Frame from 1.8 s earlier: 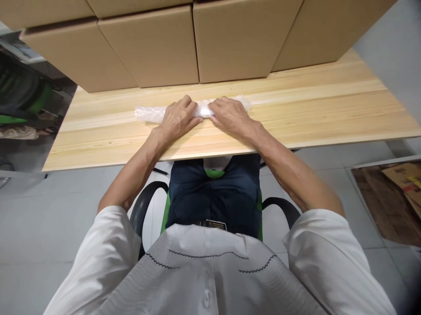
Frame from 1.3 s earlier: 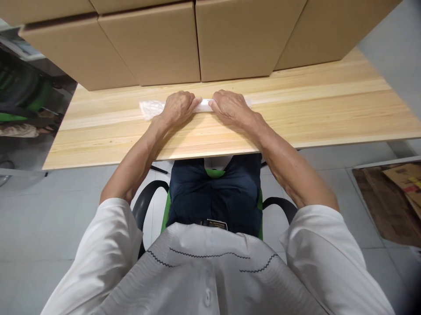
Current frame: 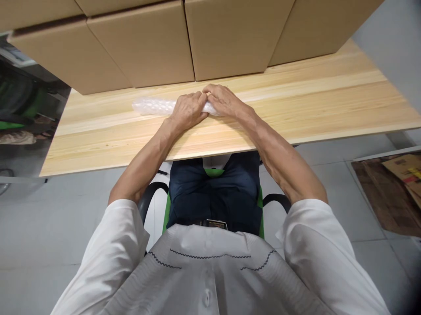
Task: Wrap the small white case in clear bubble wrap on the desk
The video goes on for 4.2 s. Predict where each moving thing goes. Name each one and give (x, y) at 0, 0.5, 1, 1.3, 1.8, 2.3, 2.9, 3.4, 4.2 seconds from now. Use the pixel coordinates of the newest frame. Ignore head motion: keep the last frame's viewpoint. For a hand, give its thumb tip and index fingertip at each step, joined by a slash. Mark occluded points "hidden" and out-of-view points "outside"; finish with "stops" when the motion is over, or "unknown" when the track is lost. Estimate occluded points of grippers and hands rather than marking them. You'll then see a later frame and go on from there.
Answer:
left hand: (204, 114)/(206, 101) (202, 114)/(206, 104) (204, 112)/(206, 105) (201, 113)/(205, 105) (201, 112)/(205, 105) (201, 114)/(206, 106) (197, 113)/(201, 105) (199, 113)/(202, 106) (194, 109)/(198, 102)
right hand: (207, 95)/(202, 98) (211, 112)/(209, 109) (212, 111)/(210, 111) (213, 111)/(212, 110) (212, 111)/(213, 112) (215, 109)/(215, 109) (228, 105)/(225, 104) (232, 107)/(229, 104) (232, 107)/(230, 103)

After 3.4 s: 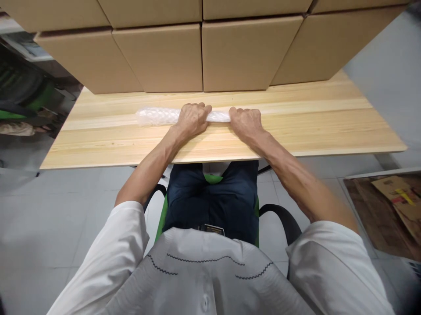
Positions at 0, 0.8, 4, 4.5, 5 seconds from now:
right hand: (236, 117)/(233, 115) (236, 118)/(233, 114) (209, 134)/(216, 139) (217, 140)/(224, 140) (201, 136)/(198, 122)

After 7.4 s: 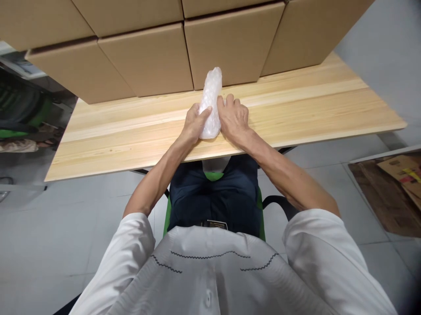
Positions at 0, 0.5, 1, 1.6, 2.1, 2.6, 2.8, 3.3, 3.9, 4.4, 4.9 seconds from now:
bubble wrap bundle with small white case: (211, 108) (217, 108) (216, 105) (220, 111) (222, 111) (229, 113) (229, 112) (225, 112) (224, 114) (226, 119) (225, 120)
left hand: (213, 103)/(207, 109) (215, 109)/(210, 107) (215, 106)/(213, 112) (220, 113)/(214, 108) (223, 117)/(217, 112) (233, 140)/(226, 120) (232, 140)/(227, 118) (234, 143)/(227, 121) (234, 139)/(225, 124) (230, 127)/(229, 111) (230, 131)/(227, 112)
right hand: (218, 105)/(216, 105) (230, 112)/(231, 97) (220, 119)/(216, 113) (223, 116)/(221, 116) (218, 117)/(214, 109) (229, 119)/(225, 106) (227, 119)/(225, 107) (226, 118)/(221, 113) (226, 118)/(220, 115) (227, 120)/(220, 116) (229, 122)/(220, 118)

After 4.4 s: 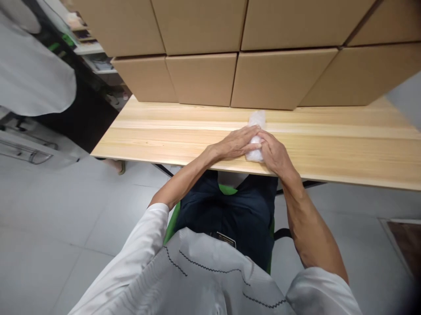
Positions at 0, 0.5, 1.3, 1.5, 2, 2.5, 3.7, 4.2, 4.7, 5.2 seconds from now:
bubble wrap bundle with small white case: (256, 136) (254, 137) (253, 137) (252, 135) (252, 134) (256, 135) (246, 136) (246, 130) (251, 135) (253, 131)
left hand: (259, 145)/(259, 129) (258, 149)/(257, 131) (258, 150)/(258, 137) (258, 150)/(256, 133) (258, 151)/(254, 132) (259, 153)/(254, 130) (255, 123)/(255, 123) (250, 109)/(242, 113) (249, 150)/(240, 128) (250, 147)/(246, 130)
right hand: (257, 138)/(249, 132) (258, 141)/(249, 134) (258, 141)/(253, 133) (256, 140)/(251, 131) (255, 138)/(250, 131) (276, 139)/(272, 126) (236, 152)/(238, 134) (234, 152)/(238, 134) (268, 148)/(271, 135) (262, 145)/(261, 133)

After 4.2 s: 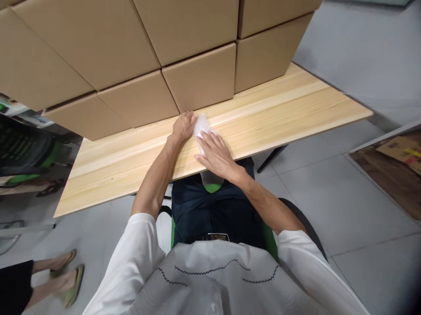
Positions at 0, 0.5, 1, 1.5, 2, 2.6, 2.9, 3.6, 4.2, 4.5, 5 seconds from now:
bubble wrap bundle with small white case: (203, 130) (205, 134) (206, 130) (206, 129) (209, 125) (214, 125) (216, 124) (217, 124) (217, 124) (216, 125) (213, 129)
left hand: (198, 112)/(196, 116) (208, 148)/(195, 131) (210, 145)/(202, 131) (208, 144)/(202, 130) (211, 142)/(204, 130) (203, 144)/(205, 129) (200, 144)/(205, 127) (200, 146)/(205, 128) (202, 145)/(202, 126) (202, 147)/(201, 126) (205, 148)/(197, 126)
right hand: (198, 154)/(196, 137) (223, 140)/(223, 127) (217, 140)/(214, 129) (219, 141)/(207, 135) (212, 140)/(207, 140) (214, 144)/(207, 144) (213, 146)/(208, 144) (215, 140)/(217, 137) (206, 142)/(199, 129) (213, 142)/(201, 130) (213, 144)/(203, 130)

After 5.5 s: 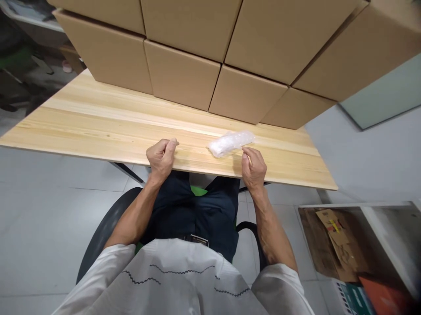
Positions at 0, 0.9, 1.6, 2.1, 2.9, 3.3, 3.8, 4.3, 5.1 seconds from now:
bubble wrap bundle with small white case: (231, 143) (228, 141) (206, 131) (206, 132) (206, 132) (210, 132) (209, 132) (208, 131) (204, 136)
left hand: (173, 136)/(176, 147) (190, 150)/(182, 161) (191, 150)/(183, 161) (191, 151)/(180, 162) (191, 146)/(186, 145) (208, 140)/(204, 116) (204, 144)/(203, 121) (202, 143)/(201, 122) (200, 139)/(201, 121)
right hand: (246, 155)/(238, 148) (226, 149)/(221, 138) (198, 138)/(195, 128) (256, 153)/(250, 156) (244, 151)/(240, 151) (228, 139)/(233, 129) (230, 141)/(226, 132) (224, 132)/(221, 127) (215, 133)/(212, 135)

